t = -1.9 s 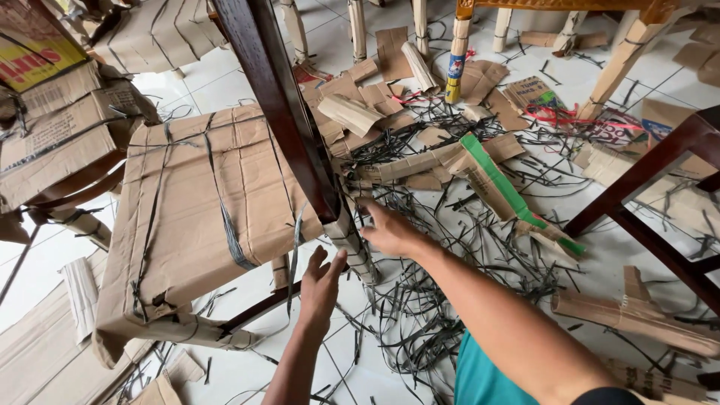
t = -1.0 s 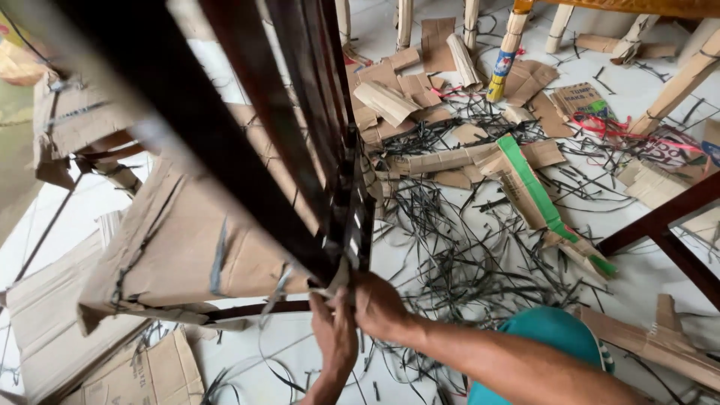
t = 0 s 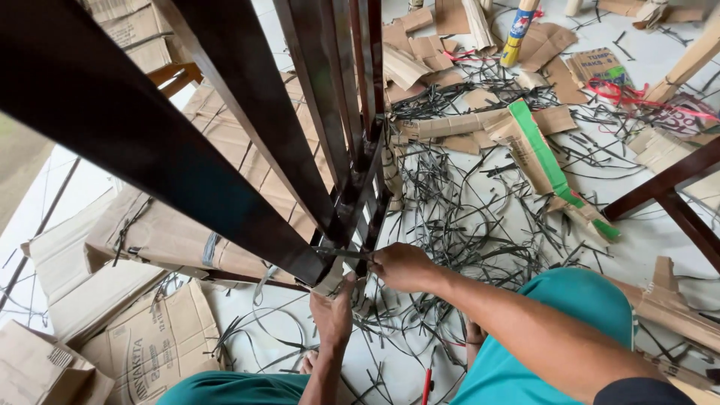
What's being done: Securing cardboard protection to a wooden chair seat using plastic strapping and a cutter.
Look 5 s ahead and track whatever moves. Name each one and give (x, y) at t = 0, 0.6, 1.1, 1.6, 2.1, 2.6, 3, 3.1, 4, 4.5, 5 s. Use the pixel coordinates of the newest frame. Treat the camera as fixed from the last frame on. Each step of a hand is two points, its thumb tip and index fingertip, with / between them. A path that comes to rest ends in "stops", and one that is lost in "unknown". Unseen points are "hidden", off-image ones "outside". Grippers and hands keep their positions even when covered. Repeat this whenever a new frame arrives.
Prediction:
dark wooden chair with cardboard-covered seat: (231, 174) (231, 174) (231, 174) (231, 174) (231, 174) (231, 174) (231, 174) (231, 174) (231, 174) (247, 201) (307, 193)
long grey-black plastic strap: (349, 254) (352, 248) (370, 238) (366, 247) (356, 275) (363, 272) (336, 286) (330, 288) (296, 341) (371, 268) (356, 286)
left hand: (351, 273)/(345, 267) (345, 282)/(330, 271) (339, 302)/(328, 289) (368, 287)/(361, 274) (374, 283)/(378, 276) (369, 270)/(374, 266) (316, 301)/(323, 301) (310, 310)/(313, 309) (223, 333)/(201, 345) (158, 292)/(191, 279) (249, 320)/(247, 308)
right hand: (372, 264)/(379, 275) (359, 258)/(351, 259) (390, 250)/(375, 263) (380, 250)/(370, 257) (415, 249)/(412, 249) (430, 248)/(421, 247) (414, 294)/(416, 294) (396, 304)/(406, 308) (340, 341)/(345, 345) (378, 279)/(375, 276) (371, 287)/(371, 287)

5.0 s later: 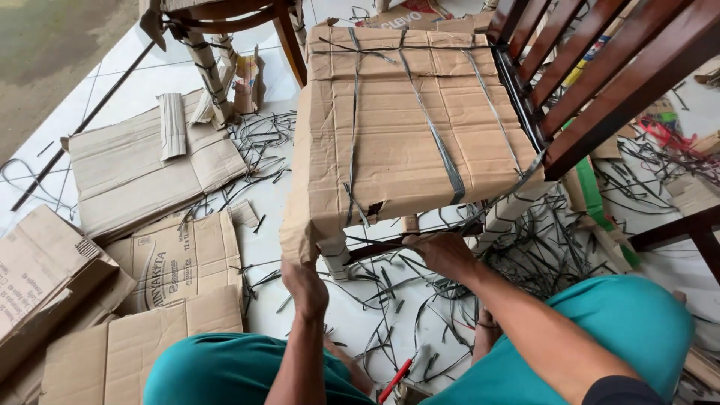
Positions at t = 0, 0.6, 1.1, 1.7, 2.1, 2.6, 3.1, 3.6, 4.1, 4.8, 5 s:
dark wooden chair with cardboard-covered seat: (414, 126) (422, 119) (422, 119) (422, 119) (422, 119) (422, 119) (422, 119) (438, 118) (466, 150) stops
long grey-black plastic strap: (411, 235) (393, 239) (375, 235) (437, 228) (393, 242) (411, 178) (404, 198) (395, 209) (465, 289) (425, 251) (433, 247)
left hand: (311, 238)/(310, 228) (317, 234)/(317, 223) (308, 219)/(303, 210) (276, 207)/(270, 202) (256, 182)/(247, 181) (222, 168)/(213, 167) (299, 193)/(301, 185) (325, 236)/(321, 215) (427, 275)/(424, 274) (368, 195)/(355, 197) (383, 208)/(369, 209)
right hand: (413, 245)/(410, 247) (398, 244)/(396, 242) (391, 241)/(388, 237) (422, 228)/(403, 230) (380, 250)/(352, 263) (356, 191)/(344, 181) (335, 230)/(337, 202) (319, 238)/(298, 254) (404, 314)/(389, 339) (366, 270)/(356, 290) (377, 259)/(361, 273)

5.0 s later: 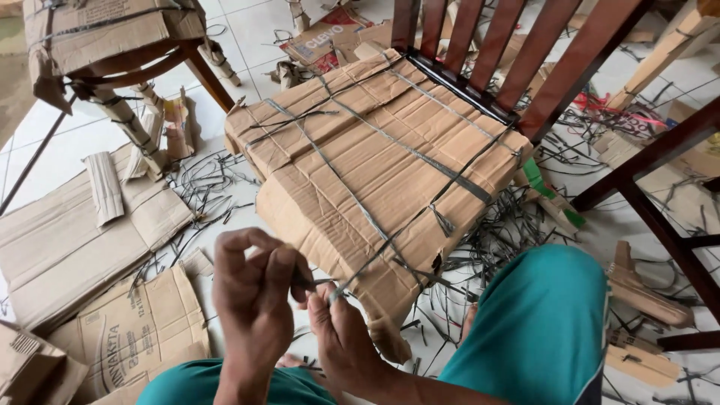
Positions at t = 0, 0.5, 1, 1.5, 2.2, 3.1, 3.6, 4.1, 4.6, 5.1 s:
long grey-black plastic strap: (360, 270) (380, 287) (362, 286) (354, 281) (335, 301) (347, 294) (338, 284) (338, 285) (344, 281) (338, 272)
left hand: (287, 250)/(275, 253) (284, 261)/(273, 263) (326, 329)/(334, 300) (215, 331)/(240, 365) (263, 319)/(259, 286) (83, 376)/(101, 384) unknown
right hand: (313, 293)/(301, 311) (336, 316)/(339, 269) (324, 308)/(311, 330) (310, 310)/(303, 278) (294, 319)/(296, 348) (311, 304)/(300, 275) (295, 307)/(284, 309) (294, 311)/(300, 337) (292, 327)/(294, 334) (296, 354)/(297, 348)

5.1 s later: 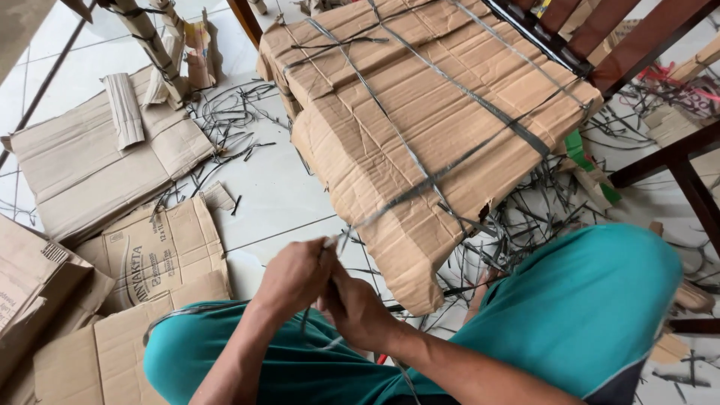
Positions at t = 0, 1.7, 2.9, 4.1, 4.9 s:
long grey-black plastic strap: (371, 217) (343, 175) (323, 167) (312, 160) (314, 151)
left hand: (335, 239)/(324, 268) (291, 219)/(286, 250) (264, 189)/(272, 218) (227, 195)/(223, 225) (226, 186)/(215, 219)

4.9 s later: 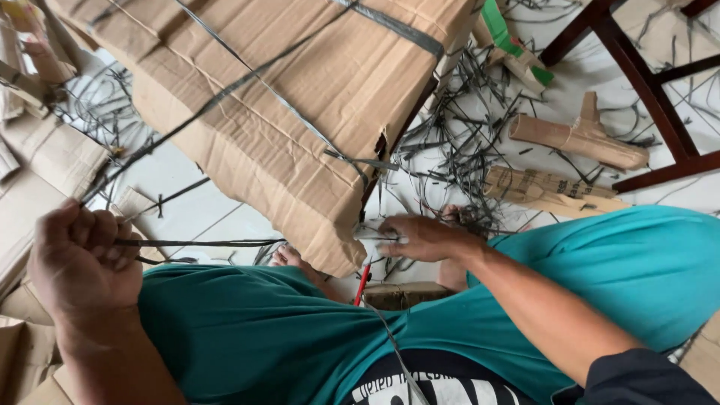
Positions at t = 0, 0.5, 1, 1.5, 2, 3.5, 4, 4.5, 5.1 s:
long grey-black plastic strap: (180, 127) (176, 126) (139, 147) (112, 118) (119, 123) (148, 143) (158, 135) (265, 160) (283, 152)
red cutter: (362, 283) (359, 300) (353, 296) (350, 317) (343, 319) (344, 303) (332, 282) (330, 326) (336, 320)
left hand: (78, 204)/(77, 249) (78, 212)/(88, 256) (26, 223)/(56, 238) (1, 184)/(23, 199) outside/(27, 209) (23, 212)/(58, 233) (32, 209)/(66, 229) (274, 243)/(268, 238) (280, 238)/(281, 239)
right hand: (381, 247)/(382, 237) (343, 282)/(353, 271) (351, 279)/(347, 284) (321, 300)/(318, 295) (308, 282)/(308, 283) (307, 259)/(296, 249) (304, 240)/(307, 270) (278, 280)/(264, 256) (281, 280)/(280, 247)

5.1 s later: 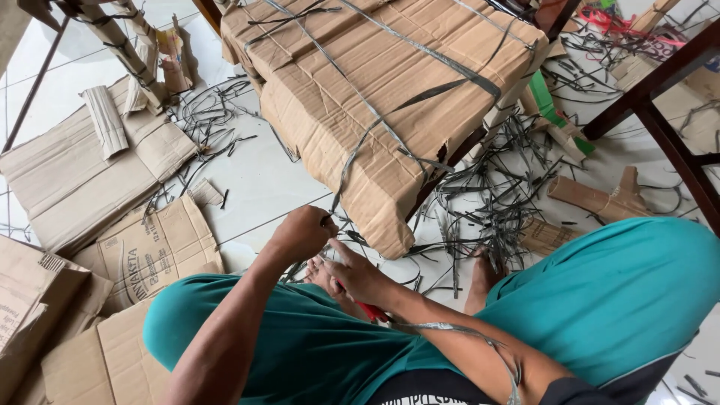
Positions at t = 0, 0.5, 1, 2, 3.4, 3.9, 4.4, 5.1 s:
long grey-black plastic strap: (351, 160) (339, 169) (299, 144) (288, 85) (354, 64) (246, 172) (236, 176) (351, 121)
red cutter: (369, 308) (397, 296) (400, 285) (419, 302) (419, 302) (419, 302) (419, 302) hidden
left hand: (333, 230)/(332, 232) (312, 204)/(314, 217) (248, 181)/(249, 195) (213, 131)/(228, 164) unknown
right hand: (329, 262)/(330, 239) (362, 260)/(359, 259) (405, 291)/(403, 272) (359, 112)/outside (367, 49)/(366, 59) (268, 165)/(279, 166) (266, 167)/(278, 171) (260, 147)/(273, 156)

